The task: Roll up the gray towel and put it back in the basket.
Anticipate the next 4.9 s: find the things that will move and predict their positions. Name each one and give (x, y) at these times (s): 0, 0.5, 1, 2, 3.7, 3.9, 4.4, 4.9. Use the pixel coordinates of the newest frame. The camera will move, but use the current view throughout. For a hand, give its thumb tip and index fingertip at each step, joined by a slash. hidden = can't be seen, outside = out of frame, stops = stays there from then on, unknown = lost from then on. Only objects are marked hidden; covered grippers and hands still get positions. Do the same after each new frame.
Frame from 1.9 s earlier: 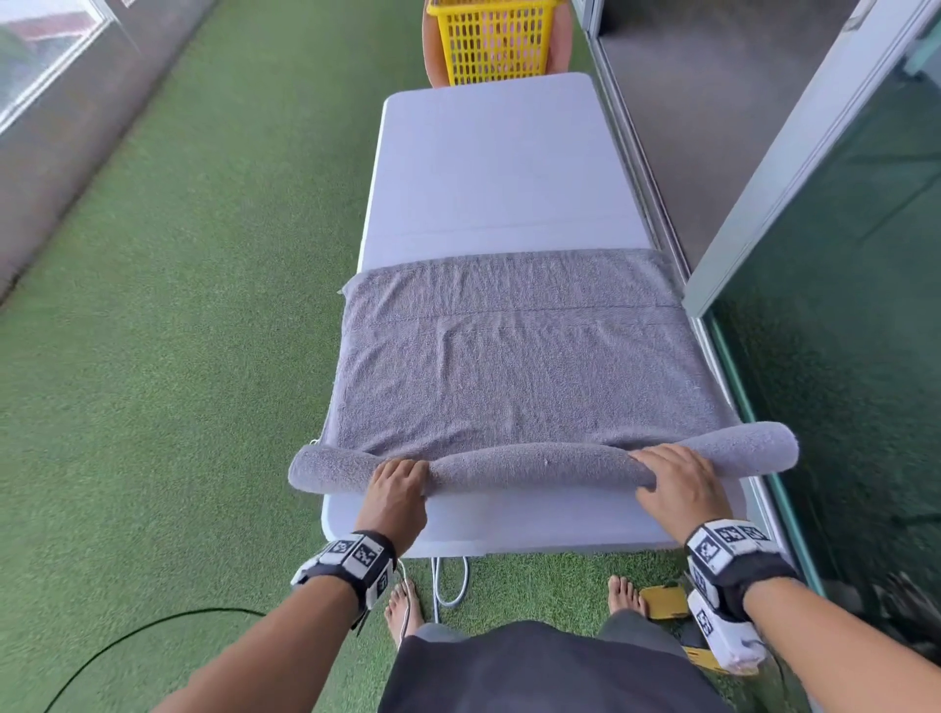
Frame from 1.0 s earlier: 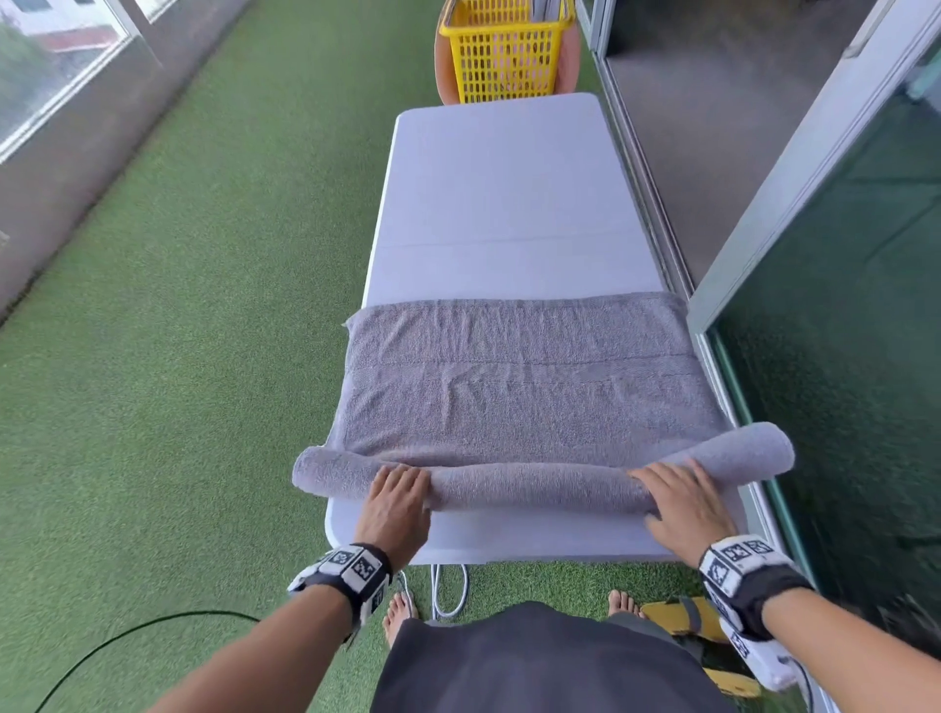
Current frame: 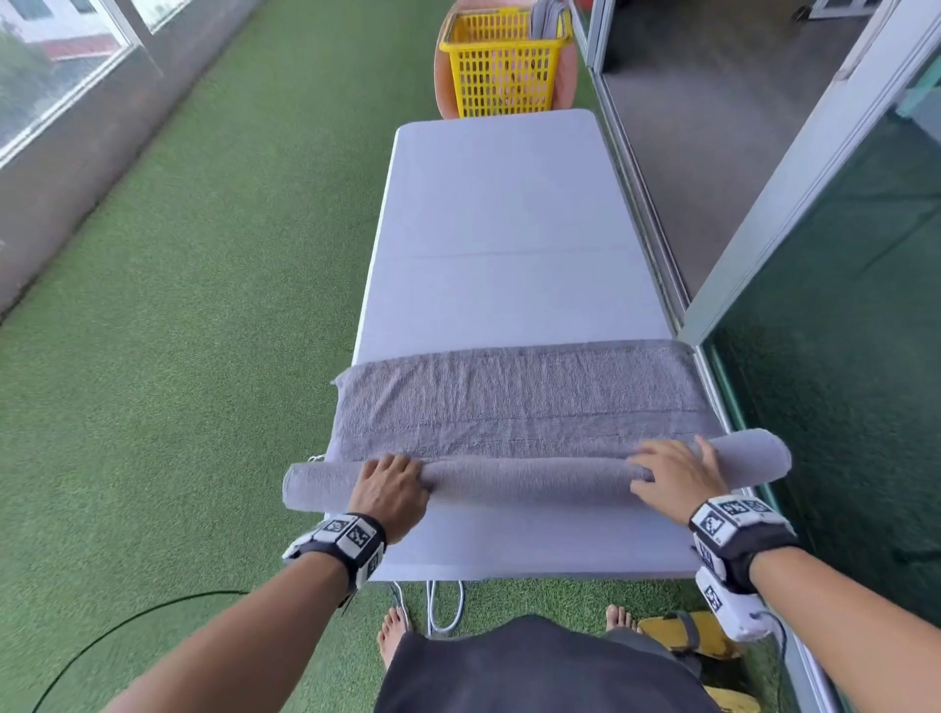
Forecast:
gray towel: (529, 435) (532, 442) (534, 439) (528, 404) hidden hidden hidden hidden
left hand: (430, 478)/(423, 462) (416, 474)/(412, 450) (426, 486)/(420, 443) (405, 434)/(394, 401) unknown
right hand: (628, 473)/(620, 453) (641, 464)/(636, 432) (629, 485)/(625, 432) (623, 419)/(620, 371) unknown

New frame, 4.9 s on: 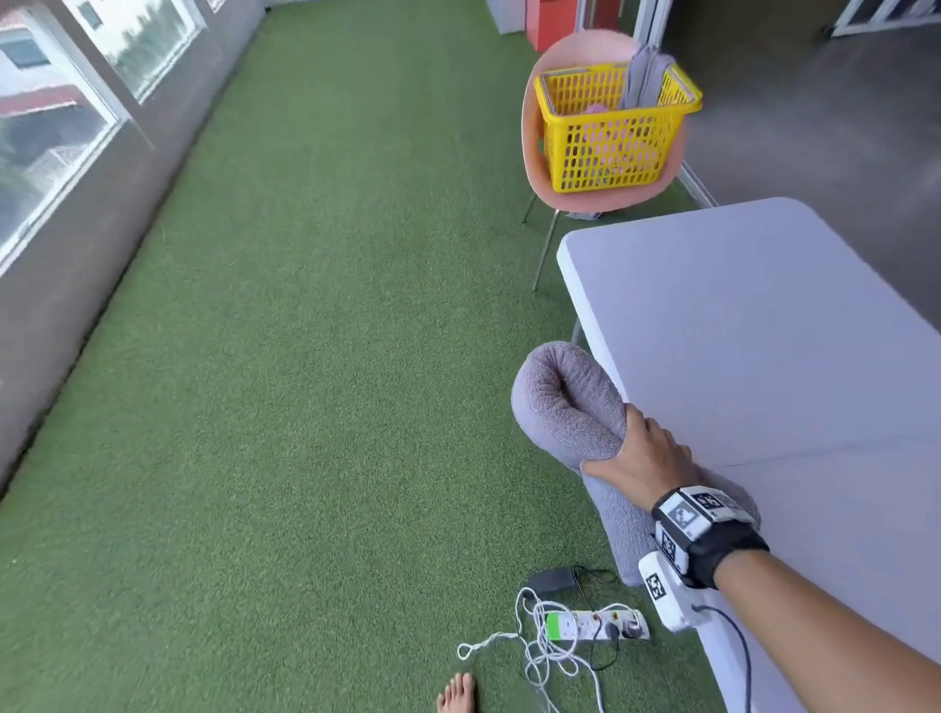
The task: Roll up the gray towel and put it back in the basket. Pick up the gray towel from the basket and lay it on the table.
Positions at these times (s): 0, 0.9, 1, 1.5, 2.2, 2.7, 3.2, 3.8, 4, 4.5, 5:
gray towel: (644, 76) (644, 76) (644, 76) (644, 76) (644, 76) (644, 76) (646, 71) (644, 111) (645, 107) (683, 2) outside

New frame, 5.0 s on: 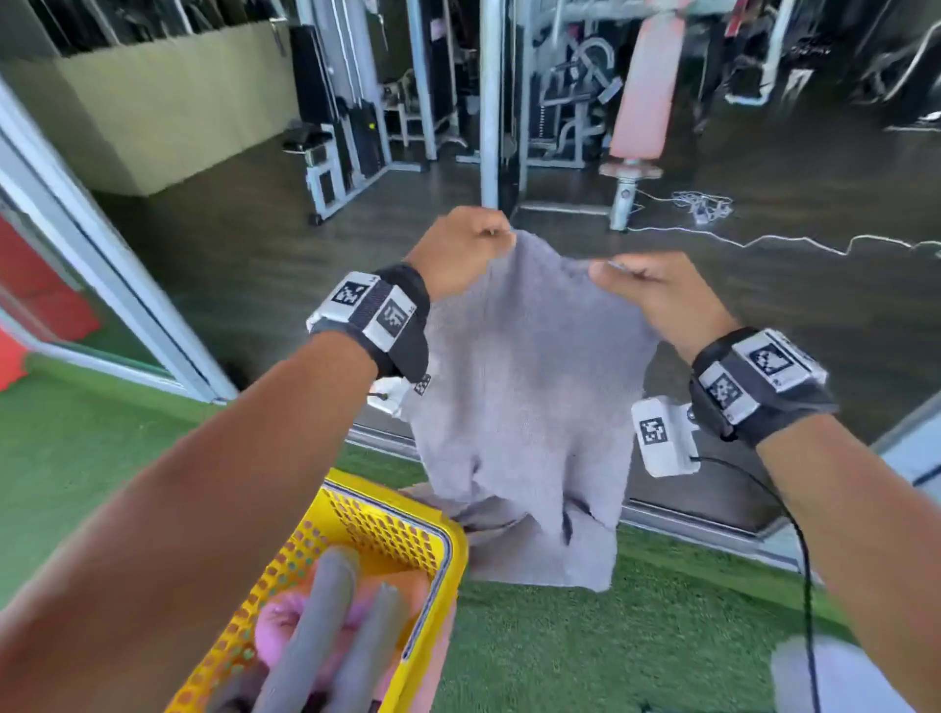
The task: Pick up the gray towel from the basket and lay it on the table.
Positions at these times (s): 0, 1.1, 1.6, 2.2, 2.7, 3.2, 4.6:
gray towel: (526, 404) (568, 556) (555, 552) (550, 539) (557, 526) (541, 505) (554, 511)
left hand: (511, 240)/(506, 259) (595, 436)/(599, 444) (573, 438)/(575, 458) (539, 380)/(544, 402) (567, 388)/(587, 409) (528, 332)/(536, 353) (530, 334)/(543, 351)
right hand: (586, 264)/(614, 303) (597, 417)/(595, 429) (602, 413)/(622, 443) (568, 444)/(601, 473) (578, 365)/(608, 398) (562, 401)/(581, 431) (554, 396)/(590, 431)

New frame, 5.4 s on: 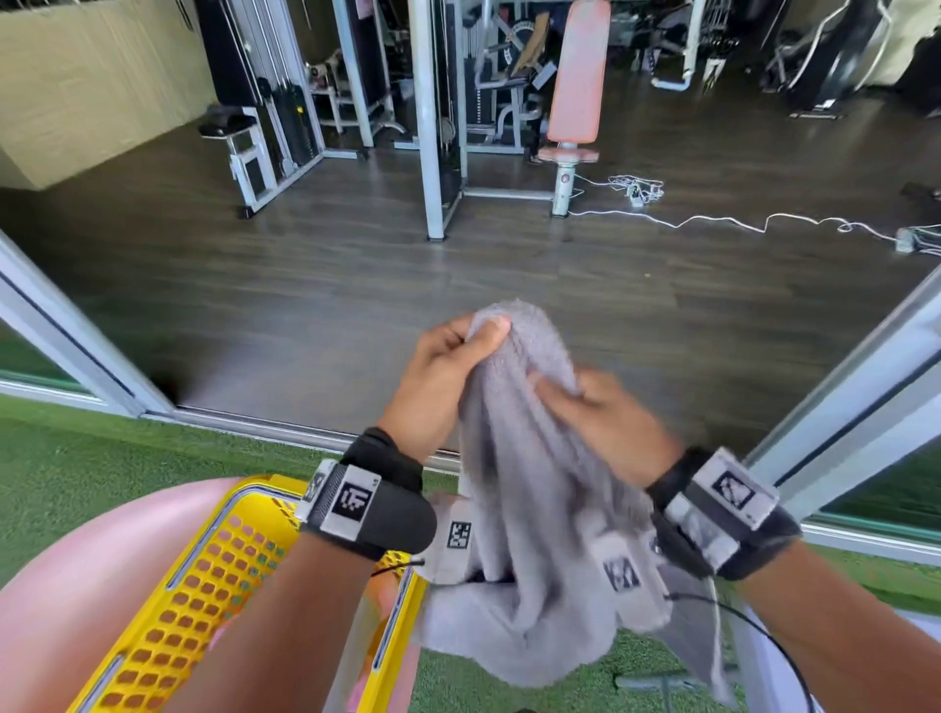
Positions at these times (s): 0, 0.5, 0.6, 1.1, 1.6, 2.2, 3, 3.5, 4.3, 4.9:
gray towel: (537, 507) (524, 506) (550, 486) (539, 466) (520, 461) (547, 487) (490, 476) (482, 496) (503, 594) outside
left hand: (506, 326)/(516, 354) (473, 283)/(482, 331) (526, 319)/(548, 379) (534, 335)/(545, 363) (500, 309)/(512, 312) (579, 353)/(590, 365) (433, 251)/(431, 307) (431, 307)/(421, 354) (512, 453)/(490, 479) outside
right hand: (524, 390)/(517, 404) (513, 418)/(519, 453) (553, 336)/(549, 354) (585, 288)/(581, 292) (550, 358)/(601, 372) (587, 281)/(576, 274) (537, 371)/(524, 365) (523, 402)/(530, 424) (535, 470)/(536, 484) outside

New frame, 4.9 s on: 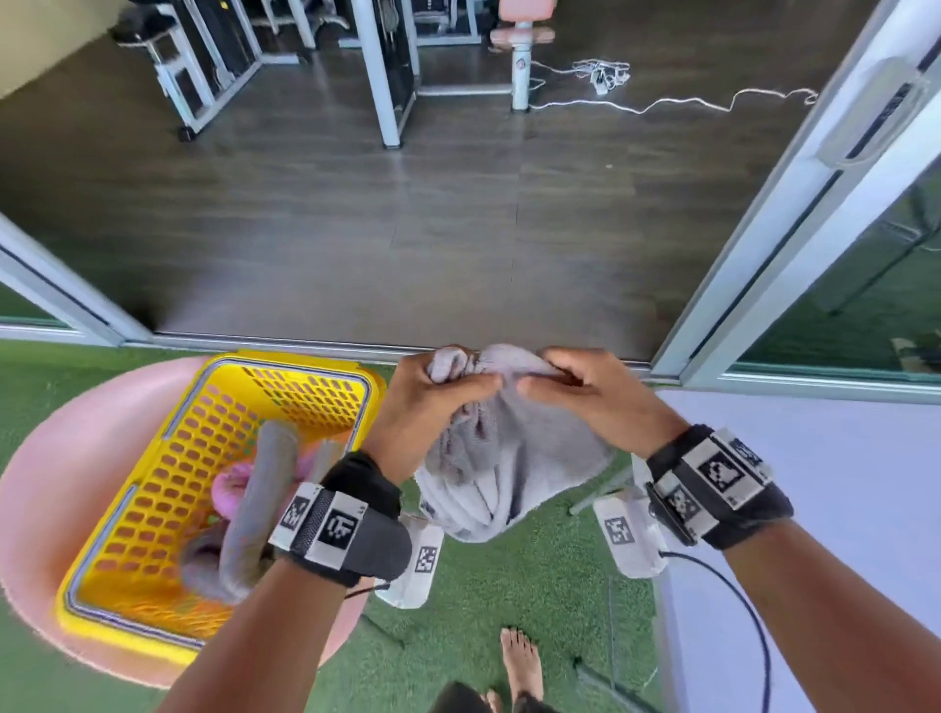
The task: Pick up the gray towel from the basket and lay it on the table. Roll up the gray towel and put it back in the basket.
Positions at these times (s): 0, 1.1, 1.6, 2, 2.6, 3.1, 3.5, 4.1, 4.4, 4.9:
gray towel: (507, 441) (563, 537) (796, 587) (763, 575) (893, 583) outside outside outside outside outside
left hand: (504, 379)/(468, 395) (504, 707)/outside outside outside/(816, 661) outside outside outside outside outside outside
right hand: (519, 385)/(539, 398) (645, 381)/(635, 383) (896, 473)/(886, 450) (748, 537)/(739, 477) outside outside outside outside outside outside

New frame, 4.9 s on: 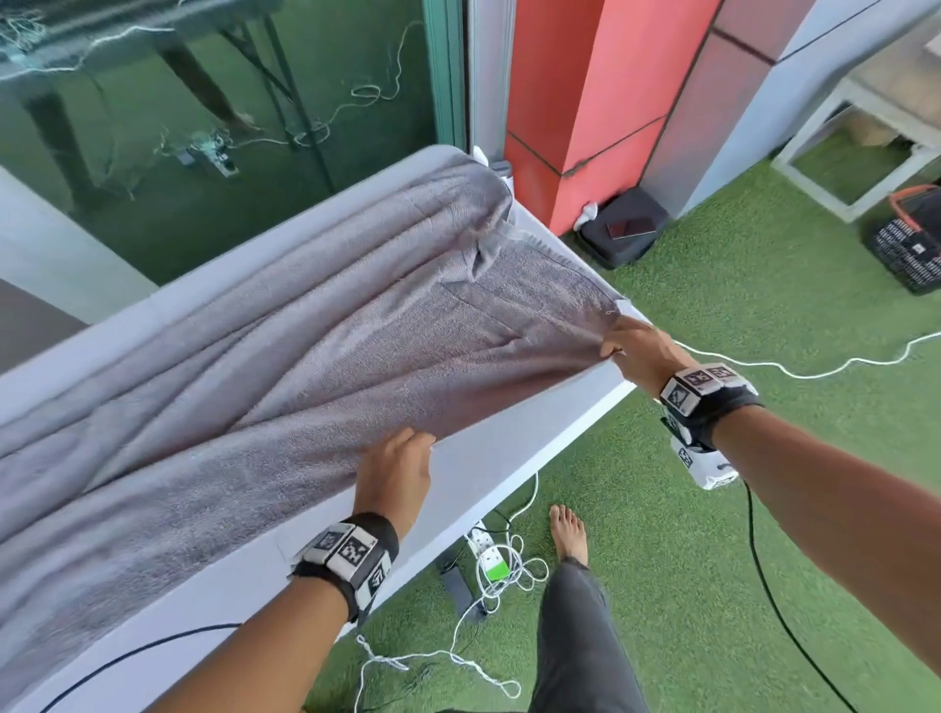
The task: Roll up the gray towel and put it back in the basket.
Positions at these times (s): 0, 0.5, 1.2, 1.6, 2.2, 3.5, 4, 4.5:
gray towel: (272, 404) (263, 457) (208, 492) (165, 518) outside (278, 441) stops
left hand: (417, 458)/(429, 449) (486, 550)/(493, 519) outside/(163, 684) outside/(149, 710) outside unknown
right hand: (622, 352)/(607, 355) (617, 463)/(599, 439) (235, 653)/(227, 635) (222, 659)/(225, 654) outside unknown

